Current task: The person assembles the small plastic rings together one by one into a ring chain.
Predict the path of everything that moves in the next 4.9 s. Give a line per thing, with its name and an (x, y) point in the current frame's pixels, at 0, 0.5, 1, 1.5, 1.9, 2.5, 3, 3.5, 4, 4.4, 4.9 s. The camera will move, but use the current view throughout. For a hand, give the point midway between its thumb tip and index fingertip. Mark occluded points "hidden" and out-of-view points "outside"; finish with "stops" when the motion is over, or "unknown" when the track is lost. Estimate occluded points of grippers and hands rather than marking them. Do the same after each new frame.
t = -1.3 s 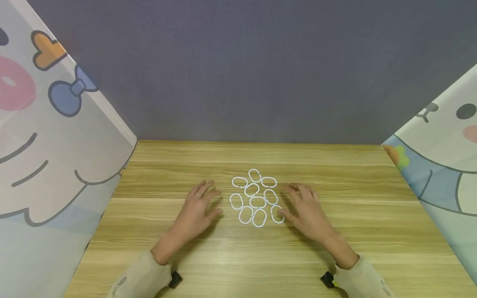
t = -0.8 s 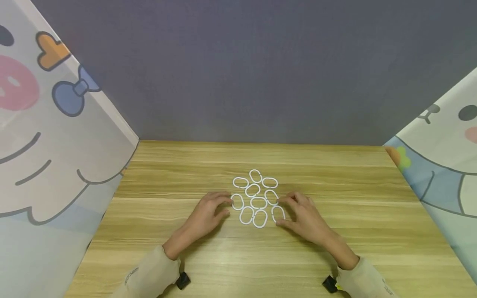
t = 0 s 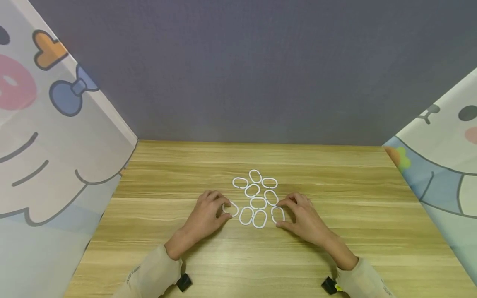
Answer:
white oval plastic ring: (231, 209) (231, 211) (229, 216) (227, 213) (229, 211) (235, 202) (239, 202) (243, 203) (246, 208) (248, 211) (248, 214)
white oval plastic ring: (278, 214) (279, 215) (280, 215) (279, 216) (280, 216) (279, 206) (267, 207) (259, 208) stops
left hand: (229, 216) (228, 209) (226, 215) (225, 210) (225, 209) (228, 205) (232, 205) (236, 206) (240, 210) (241, 215) (242, 218)
right hand: (278, 219) (279, 220) (279, 221) (279, 221) (282, 214) (283, 203) (271, 203) (263, 205) (262, 205) (263, 205) (264, 209)

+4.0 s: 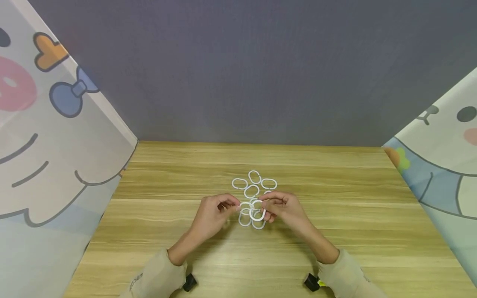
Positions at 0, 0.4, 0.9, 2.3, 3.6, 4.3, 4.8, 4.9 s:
white oval plastic ring: (258, 210) (258, 209) (257, 207) (241, 221) stops
right hand: (261, 206) (262, 206) (263, 210) (260, 220) (263, 219) stops

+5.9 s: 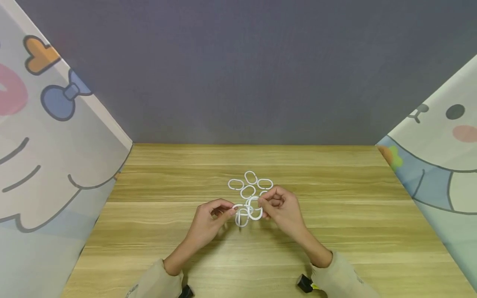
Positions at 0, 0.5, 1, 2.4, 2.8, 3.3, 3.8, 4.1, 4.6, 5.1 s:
white oval plastic ring: (243, 210) (245, 212) (245, 213) (249, 220) (247, 218) (242, 220) (237, 215) (235, 213) (232, 211) (232, 211)
white oval plastic ring: (240, 220) (241, 221) (241, 221) (251, 227) (246, 226) (236, 226) (233, 221) stops
white oval plastic ring: (254, 209) (252, 209) (253, 210) (254, 207) (250, 209) (247, 212) (241, 207) (238, 205) stops
left hand: (235, 214) (237, 215) (237, 215) (241, 228) (240, 217) (237, 216) (231, 210) (229, 208) (226, 206) (225, 205)
right hand: (261, 205) (257, 207) (258, 207) (260, 206) (257, 210) (255, 218) (255, 216) (253, 216) (246, 219) (240, 221)

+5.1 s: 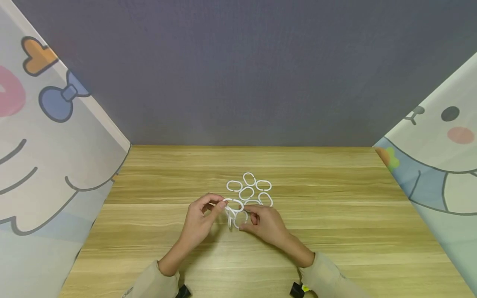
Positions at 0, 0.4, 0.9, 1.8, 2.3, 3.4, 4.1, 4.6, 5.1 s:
white oval plastic ring: (230, 213) (229, 211) (229, 211) (229, 210) (229, 211) (236, 213) (242, 216) (239, 218) (239, 229)
white oval plastic ring: (230, 221) (229, 218) (229, 217) (230, 216) (229, 218) (233, 219) (239, 221) (238, 223) (234, 234)
white oval plastic ring: (233, 205) (231, 203) (232, 203) (232, 203) (232, 203) (239, 205) (241, 209) (239, 211) (244, 220)
white oval plastic ring: (241, 219) (242, 220) (247, 222) (250, 217) (252, 206) (253, 199) (249, 204) (254, 205) (255, 211)
left hand: (224, 207) (222, 205) (223, 205) (223, 206) (223, 206) (231, 215) (233, 216) (231, 215) (238, 223)
right hand: (238, 222) (239, 224) (243, 226) (253, 215) (256, 204) (259, 210) (255, 216) stops

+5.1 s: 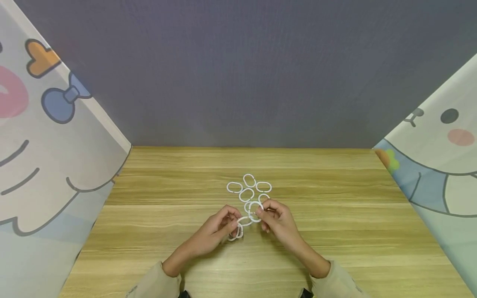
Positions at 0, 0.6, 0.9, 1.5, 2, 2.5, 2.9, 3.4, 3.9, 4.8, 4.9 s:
white oval plastic ring: (239, 230) (239, 230) (234, 227) (223, 221) (219, 228) (220, 225) (220, 225) (221, 224) hidden hidden hidden
white oval plastic ring: (234, 235) (230, 237) (223, 226) (210, 222) (207, 232) (204, 226) (206, 227) (203, 223) stops
white oval plastic ring: (244, 221) (250, 222) (248, 223) (239, 222) (236, 228) (235, 226) (235, 228) (235, 228) (232, 228) stops
white oval plastic ring: (256, 212) (261, 212) (260, 216) (253, 220) (252, 225) (252, 225) (250, 228) (249, 228) (247, 228) stops
left hand: (238, 225) (238, 231) (231, 229) (215, 221) (205, 228) (198, 225) (205, 224) (239, 226) (240, 232) stops
right hand: (257, 217) (262, 217) (263, 219) (256, 229) (255, 234) (254, 234) (253, 236) (252, 237) (251, 238) (258, 221) (263, 215)

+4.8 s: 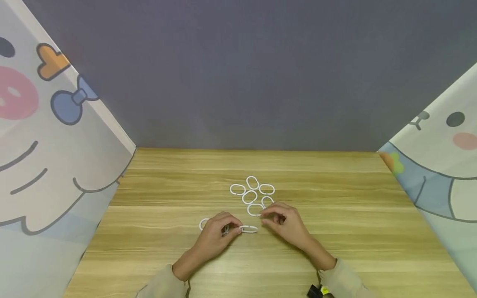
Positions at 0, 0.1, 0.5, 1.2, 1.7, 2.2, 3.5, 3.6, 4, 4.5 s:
white oval plastic ring: (268, 204) (268, 204) (270, 205) (271, 205) (274, 208) (273, 206) (259, 221) stops
right hand: (261, 223) (266, 218) (273, 217) (272, 216) (273, 214) (272, 211) (256, 229) (256, 228) (256, 231) (263, 217)

